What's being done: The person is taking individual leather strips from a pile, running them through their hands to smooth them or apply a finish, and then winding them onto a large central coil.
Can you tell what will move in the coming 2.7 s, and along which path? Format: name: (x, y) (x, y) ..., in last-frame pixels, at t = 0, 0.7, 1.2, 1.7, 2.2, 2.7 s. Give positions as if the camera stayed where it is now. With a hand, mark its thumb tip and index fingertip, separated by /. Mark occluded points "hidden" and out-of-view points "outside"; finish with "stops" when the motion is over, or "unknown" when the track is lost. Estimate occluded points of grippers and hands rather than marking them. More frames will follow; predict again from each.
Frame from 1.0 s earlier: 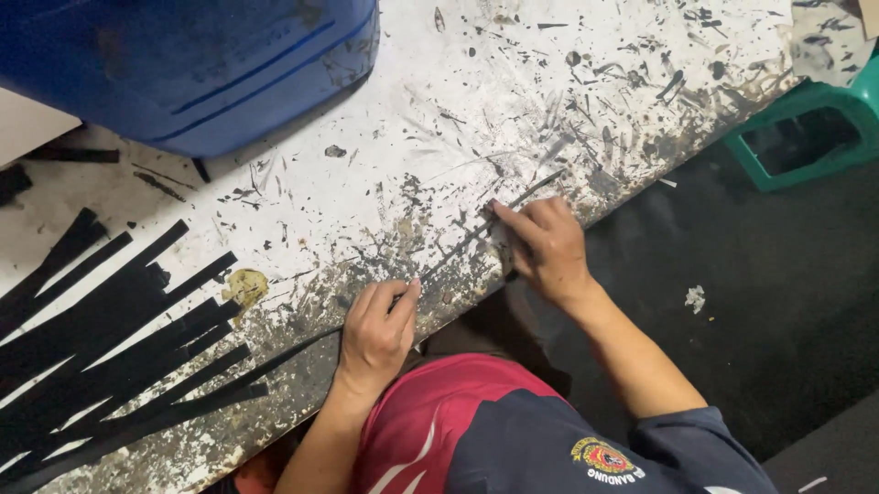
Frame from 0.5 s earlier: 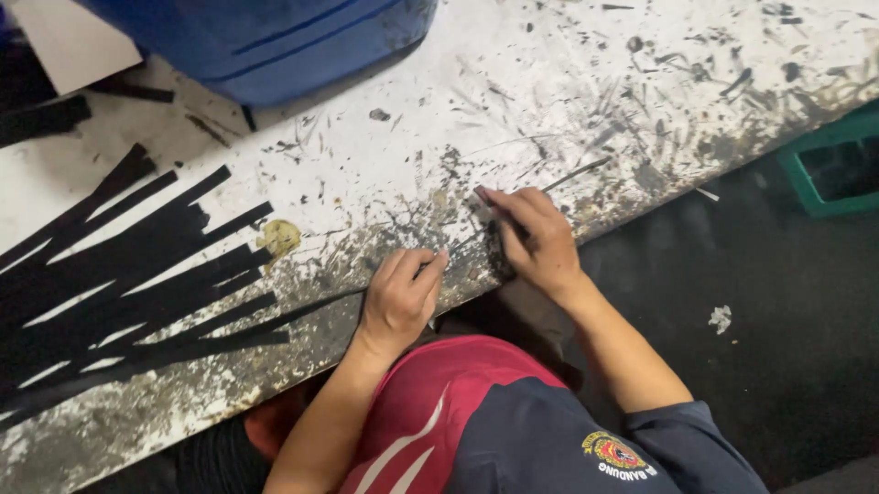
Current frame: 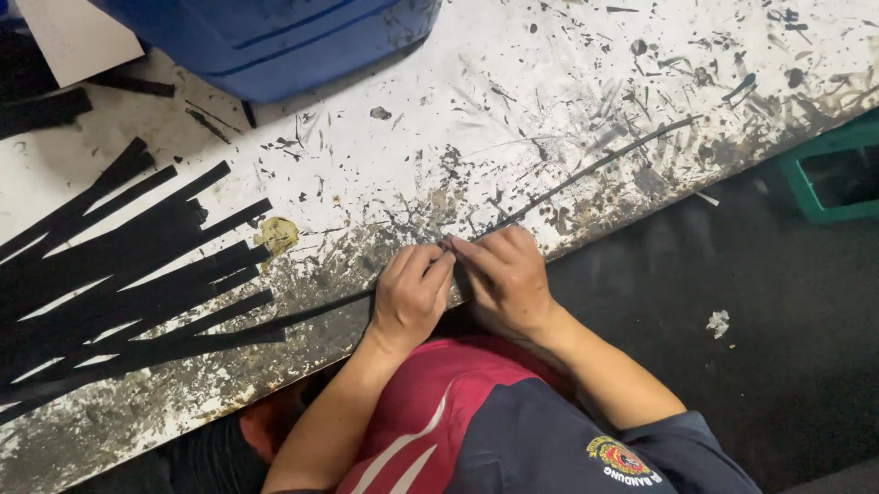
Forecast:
right hand: (474, 256)/(461, 237) (542, 211)/(532, 193) (546, 214)/(533, 198) (549, 220)/(534, 198) (488, 223)/(481, 212) (477, 257)/(463, 241)

